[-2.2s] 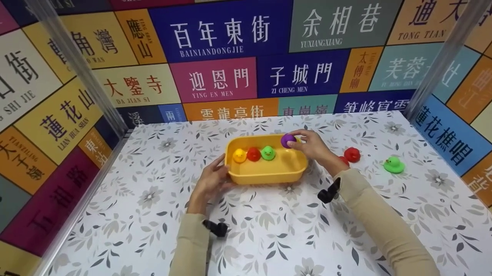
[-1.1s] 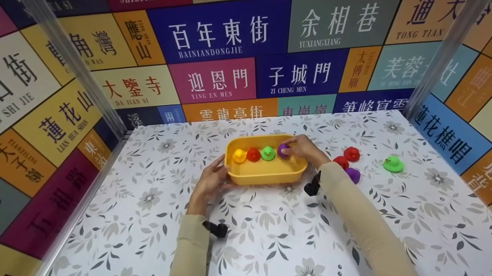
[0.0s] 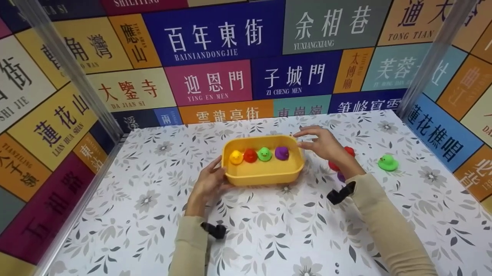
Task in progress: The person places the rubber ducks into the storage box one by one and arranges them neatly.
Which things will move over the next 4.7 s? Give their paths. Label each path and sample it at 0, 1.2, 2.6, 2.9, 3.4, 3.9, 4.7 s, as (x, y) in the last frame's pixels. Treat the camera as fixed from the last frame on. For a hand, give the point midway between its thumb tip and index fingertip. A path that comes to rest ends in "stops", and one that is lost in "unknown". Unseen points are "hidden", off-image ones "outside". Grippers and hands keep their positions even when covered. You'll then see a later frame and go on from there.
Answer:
red rubber duck: (349, 153) (349, 153) (346, 154) (345, 153) (342, 143) (326, 140) (294, 147)
right hand: (300, 135) (347, 132) (350, 147) (350, 146) (348, 136) (332, 133) (299, 143)

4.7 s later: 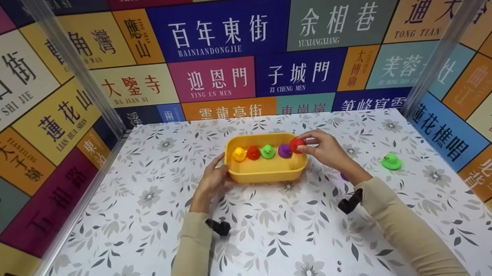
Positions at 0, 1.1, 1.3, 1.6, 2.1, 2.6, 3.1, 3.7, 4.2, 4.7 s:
red rubber duck: (298, 145) (256, 156) (251, 160) (248, 162) (245, 164) (240, 166) stops
right hand: (302, 141) (261, 152) (255, 156) (251, 158) (247, 158) (243, 161) (243, 161) (260, 157) (288, 147) (320, 130)

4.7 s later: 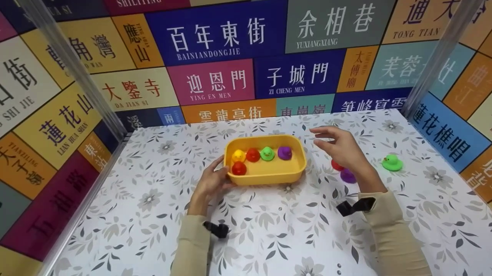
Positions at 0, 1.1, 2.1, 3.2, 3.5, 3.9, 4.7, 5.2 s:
green rubber duck: (392, 163) (392, 163) (390, 163) (388, 160) (383, 151) (381, 142) (350, 135) (310, 137)
right hand: (318, 132) (392, 133) (393, 150) (391, 149) (386, 141) (384, 132) (352, 127) (313, 130)

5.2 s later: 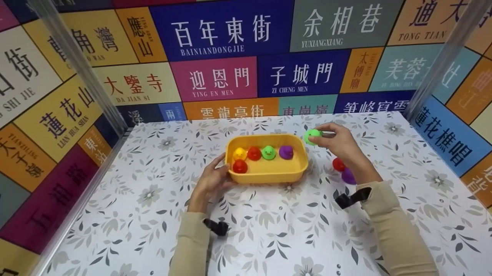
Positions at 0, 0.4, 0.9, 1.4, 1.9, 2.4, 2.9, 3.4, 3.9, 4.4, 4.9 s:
green rubber duck: (313, 136) (289, 140) (270, 152) (260, 162) (255, 165) stops
right hand: (316, 130) (292, 135) (275, 146) (263, 157) (259, 161) (259, 157) (289, 149) (330, 148) (354, 154) (358, 162) (353, 168)

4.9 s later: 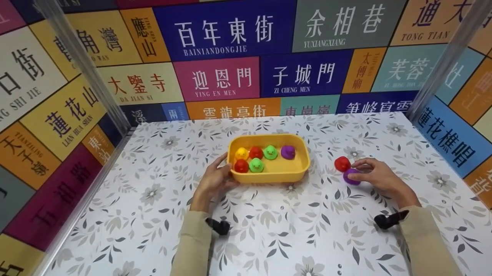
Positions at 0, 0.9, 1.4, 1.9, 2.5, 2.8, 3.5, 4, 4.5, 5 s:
purple rubber duck: (352, 176) (352, 168) (341, 160) (324, 161) (301, 149) (293, 149) (277, 156) (274, 163) stops
right hand: (355, 168) (353, 162) (346, 154) (328, 154) (305, 144) (296, 145) (279, 150) (276, 157) (274, 160) (287, 143)

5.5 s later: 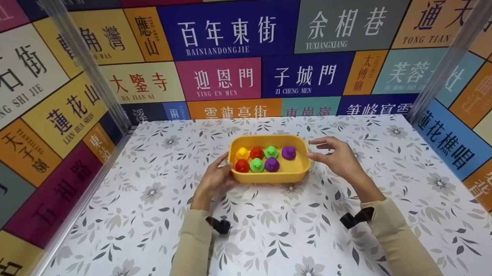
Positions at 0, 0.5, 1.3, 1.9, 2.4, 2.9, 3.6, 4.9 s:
red rubber duck: (342, 165) (342, 165) (342, 164) (342, 164) (339, 159) (331, 154) (306, 150) (294, 163)
right hand: (313, 144) (337, 142) (347, 159) (346, 161) (344, 156) (335, 150) (310, 148) (297, 158)

